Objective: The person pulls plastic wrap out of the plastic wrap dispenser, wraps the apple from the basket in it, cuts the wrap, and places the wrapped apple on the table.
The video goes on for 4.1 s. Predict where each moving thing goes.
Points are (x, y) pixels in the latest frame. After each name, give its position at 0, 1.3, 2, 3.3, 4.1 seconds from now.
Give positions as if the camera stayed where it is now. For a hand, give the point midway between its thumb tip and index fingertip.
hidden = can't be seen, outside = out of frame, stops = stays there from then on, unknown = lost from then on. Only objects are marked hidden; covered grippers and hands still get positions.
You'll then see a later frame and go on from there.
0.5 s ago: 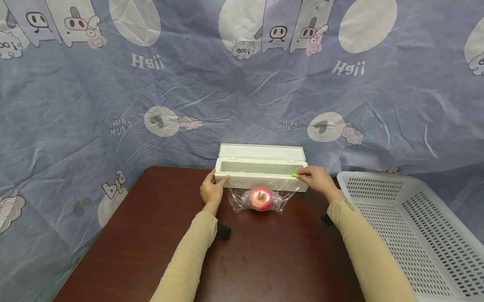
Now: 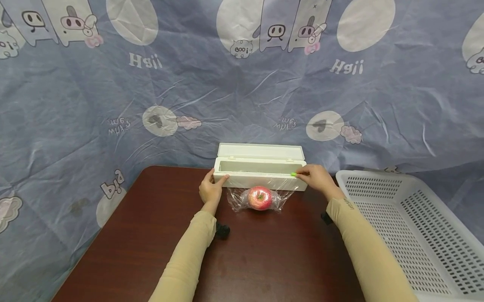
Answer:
green cutter slider: (294, 174) (307, 175) (307, 175) hidden (307, 175)
left hand: (226, 172) (225, 172) (225, 172) (245, 176) (253, 186)
right hand: (302, 175) (315, 175) (314, 175) (304, 168) (284, 178)

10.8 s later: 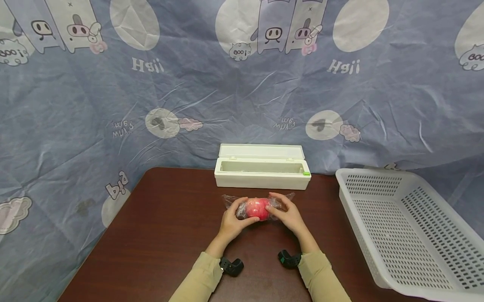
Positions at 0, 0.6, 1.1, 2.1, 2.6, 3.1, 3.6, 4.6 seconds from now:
red apple: (258, 209) (258, 209) (258, 209) (259, 206) (260, 203) (261, 199) (263, 198) (267, 198)
clear plastic wrap sheet: (259, 206) (258, 208) (259, 208) (259, 206) (260, 203) (261, 199) (263, 198) (267, 199)
left hand: (258, 209) (258, 209) (258, 208) (258, 203) (259, 201) (259, 197) (262, 197) (254, 194)

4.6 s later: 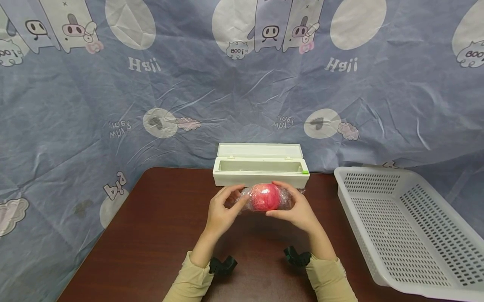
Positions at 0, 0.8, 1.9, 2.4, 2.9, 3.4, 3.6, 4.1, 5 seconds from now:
red apple: (265, 197) (266, 199) (267, 199) (263, 201) (260, 202) stops
left hand: (252, 193) (249, 193) (235, 185) (250, 191) (259, 194) (260, 193) (261, 193) (261, 193) (266, 202)

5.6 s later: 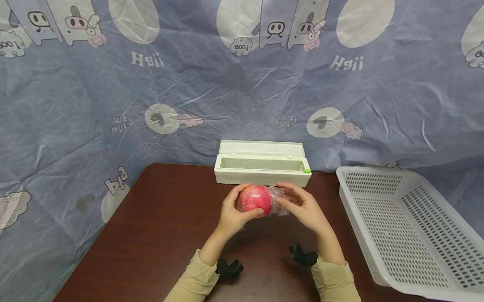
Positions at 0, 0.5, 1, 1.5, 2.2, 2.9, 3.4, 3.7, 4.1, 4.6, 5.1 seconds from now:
left hand: (263, 198) (263, 198) (263, 197) (259, 194) (261, 196) (270, 202) (271, 203) (271, 203) (269, 199) (269, 196) (264, 194)
right hand: (283, 193) (281, 195) (285, 194) (296, 188) (298, 185) (282, 186) (275, 187) stops

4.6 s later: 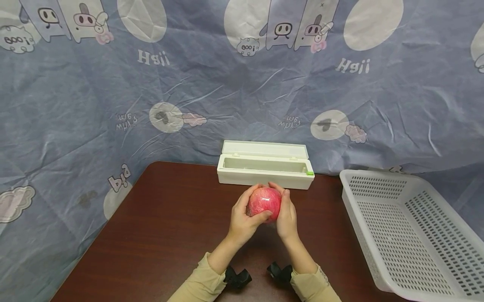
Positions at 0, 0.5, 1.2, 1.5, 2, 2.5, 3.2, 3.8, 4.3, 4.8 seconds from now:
clear plastic wrap sheet: (265, 204) (262, 203) (261, 200) (264, 202) (271, 207) (270, 208) (268, 205) (269, 205) (270, 206) (274, 209)
left hand: (272, 197) (268, 195) (260, 190) (265, 192) (270, 200) (269, 201) (268, 197) (270, 198) (271, 198) (274, 207)
right hand: (283, 187) (280, 186) (273, 195) (276, 195) (278, 196) (276, 194) (283, 183) (286, 183) (281, 186) (285, 184)

